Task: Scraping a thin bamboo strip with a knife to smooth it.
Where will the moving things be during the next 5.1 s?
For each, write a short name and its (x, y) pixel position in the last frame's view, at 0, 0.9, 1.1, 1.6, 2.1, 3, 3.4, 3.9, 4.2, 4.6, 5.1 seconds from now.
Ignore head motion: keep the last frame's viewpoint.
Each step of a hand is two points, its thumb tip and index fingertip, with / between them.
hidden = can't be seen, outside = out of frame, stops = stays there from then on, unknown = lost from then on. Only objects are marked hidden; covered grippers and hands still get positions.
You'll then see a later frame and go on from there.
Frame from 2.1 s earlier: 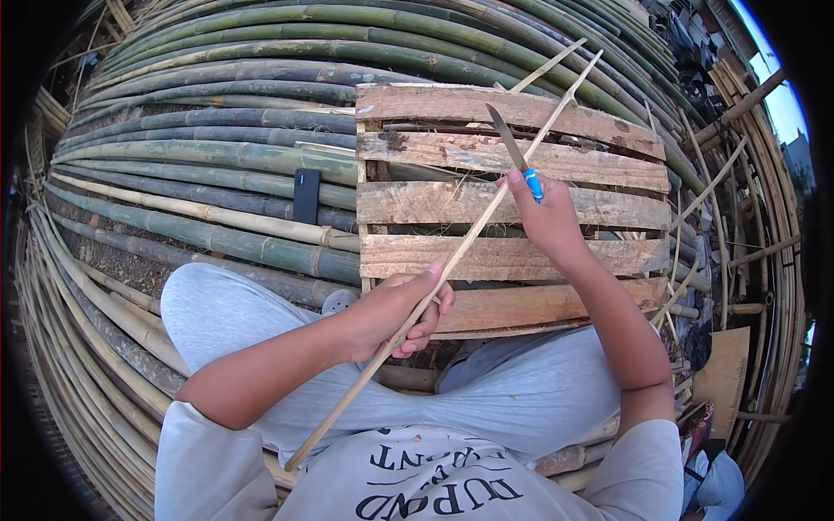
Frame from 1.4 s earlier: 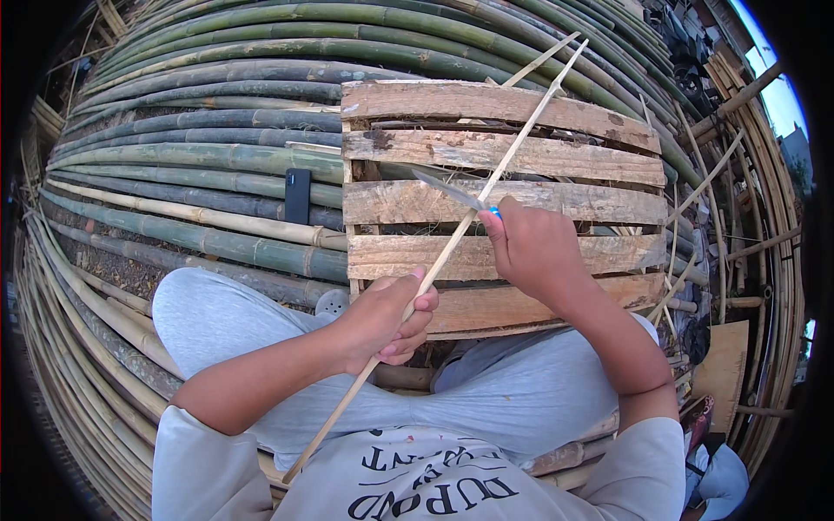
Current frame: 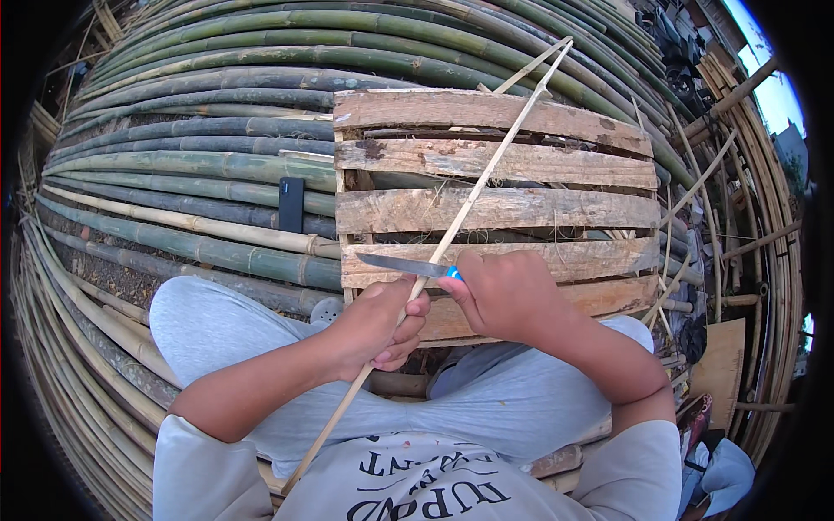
long thin bamboo strip: hidden (427, 254) (427, 252) (431, 254) (430, 253) (425, 229) (441, 217) (435, 217) (430, 227) (409, 259) (403, 274)
knife with blue handle: (435, 270) (434, 257) (456, 217) (465, 214) (445, 245) (462, 233) (733, 421) (696, 482) (729, 396) (592, 353) (500, 393)
right hand: (457, 257)/(485, 266) (449, 254)/(483, 258) (455, 232)/(488, 237) (464, 227)/(497, 228) (453, 247)/(487, 249) (468, 236)/(497, 254) (719, 455)/(712, 408) (691, 498)/(673, 466) (733, 409)/(694, 417) (593, 368)/(578, 394) (500, 403)/(473, 431)

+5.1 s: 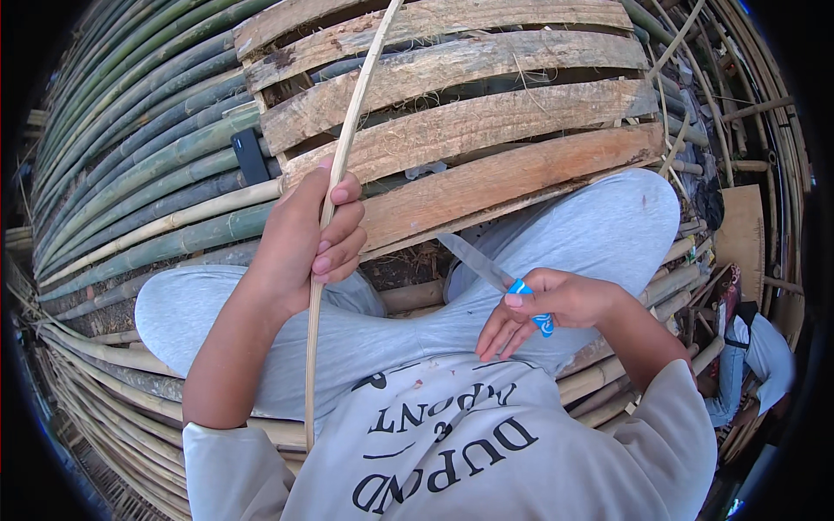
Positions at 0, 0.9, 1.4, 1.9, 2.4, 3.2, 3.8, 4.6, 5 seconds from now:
long thin bamboo strip: (339, 169) (350, 148) (355, 123) (354, 121) (348, 119) (346, 131) (353, 134) (342, 122) (326, 123)
knife with blue handle: (506, 283) (452, 58) (433, 38) (467, 38) (476, 51) (502, 38) (390, 154) (400, 123) (377, 140)
left hand: (328, 160)/(336, 199) (333, 154)/(343, 202) (338, 163)/(344, 207) (337, 162)/(342, 207) (331, 152)/(336, 198) (330, 162)/(335, 207) (337, 158)/(343, 199) (326, 147)/(329, 190) (317, 140)/(322, 185)
right hand: (508, 296)/(486, 336) (463, 62)/(429, 31) (439, 49)/(411, 14) (465, 70)/(460, 4) (484, 80)/(473, 34) (520, 57)/(538, 62) (420, 162)/(423, 145) (419, 125)/(422, 109) (417, 135)/(412, 117)

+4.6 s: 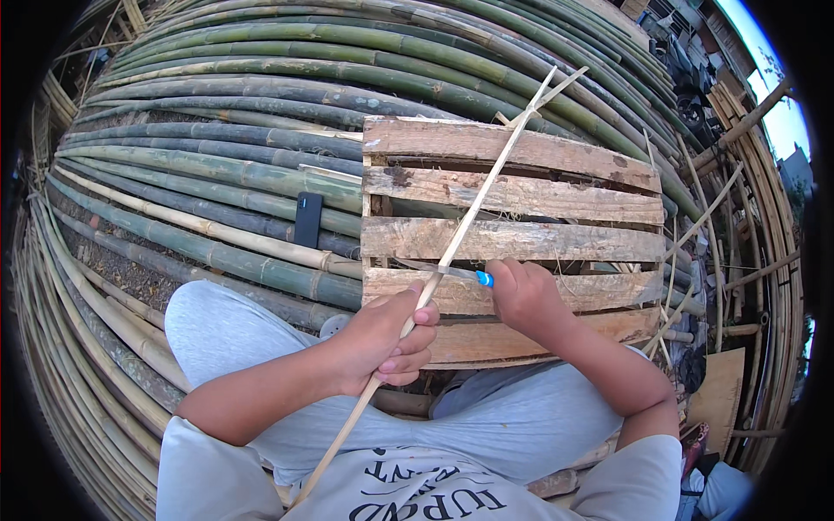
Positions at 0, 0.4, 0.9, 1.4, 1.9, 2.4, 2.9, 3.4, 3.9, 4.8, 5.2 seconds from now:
long thin bamboo strip: (442, 267) (428, 261) (469, 248) (501, 230) (504, 217) (509, 221) (511, 216) (473, 266) (456, 288) (451, 257) (478, 259)
knife with blue handle: (470, 275) (448, 279) (480, 276) (458, 282) (472, 249) (433, 281) (474, 251) (487, 251) (498, 249) (482, 267) (520, 217)
left hand: (420, 278)/(416, 314) (414, 269)/(410, 308) (415, 285)/(410, 326) (391, 300)/(409, 330) (399, 294)/(404, 311) (406, 297)/(413, 318) (405, 296)/(415, 312) (420, 297)/(413, 330) (425, 307)/(413, 343) (430, 280)/(423, 313) (446, 276)/(443, 315)
right hand: (483, 281)/(491, 271) (478, 286)/(480, 273) (498, 305)/(509, 299) (461, 294)/(486, 308) (462, 273)/(486, 289) (444, 291)/(468, 304) (460, 279)/(481, 294) (489, 267)/(512, 279) (494, 272)/(524, 274) (496, 254)/(524, 254) (513, 234)/(536, 236)

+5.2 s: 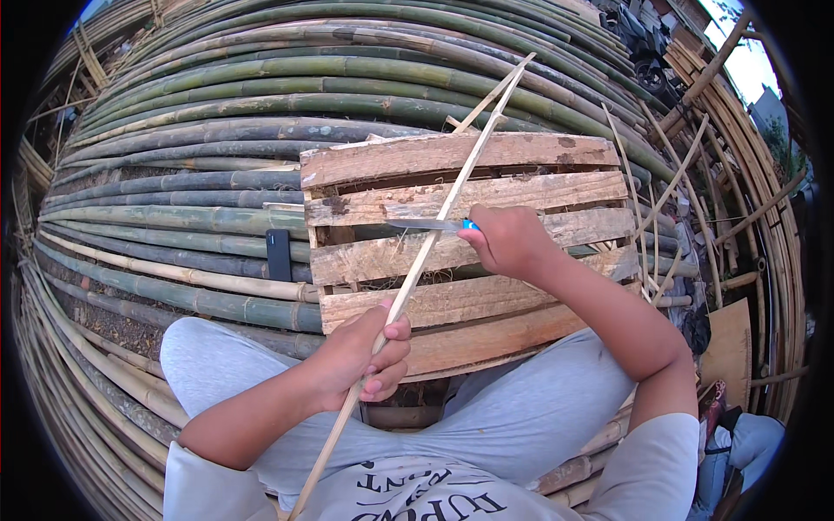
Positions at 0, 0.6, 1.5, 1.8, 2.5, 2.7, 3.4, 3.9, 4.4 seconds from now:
long thin bamboo strip: (413, 276) (403, 273) (402, 273) (402, 272) (404, 269) (402, 268) (388, 272) (384, 272) (385, 265)
knife with blue handle: (457, 225) (443, 245) (440, 245) (451, 215) (454, 198) (415, 265) (404, 256) (407, 239) (470, 178)
left hand: (386, 297)/(384, 335) (372, 302)/(365, 341) (371, 304)/(363, 343) (371, 304)/(364, 343) (372, 303)/(365, 338) (368, 300)/(361, 335) (363, 294)/(355, 330) (359, 292)/(354, 328) (355, 294)/(350, 331)
right hand: (451, 244)/(478, 241) (462, 252)/(477, 244) (457, 254)/(469, 251) (468, 233)/(476, 237) (477, 225)/(473, 236) (447, 275)/(465, 267) (436, 278)/(452, 272) (444, 250)/(459, 248) (488, 205)/(490, 181)

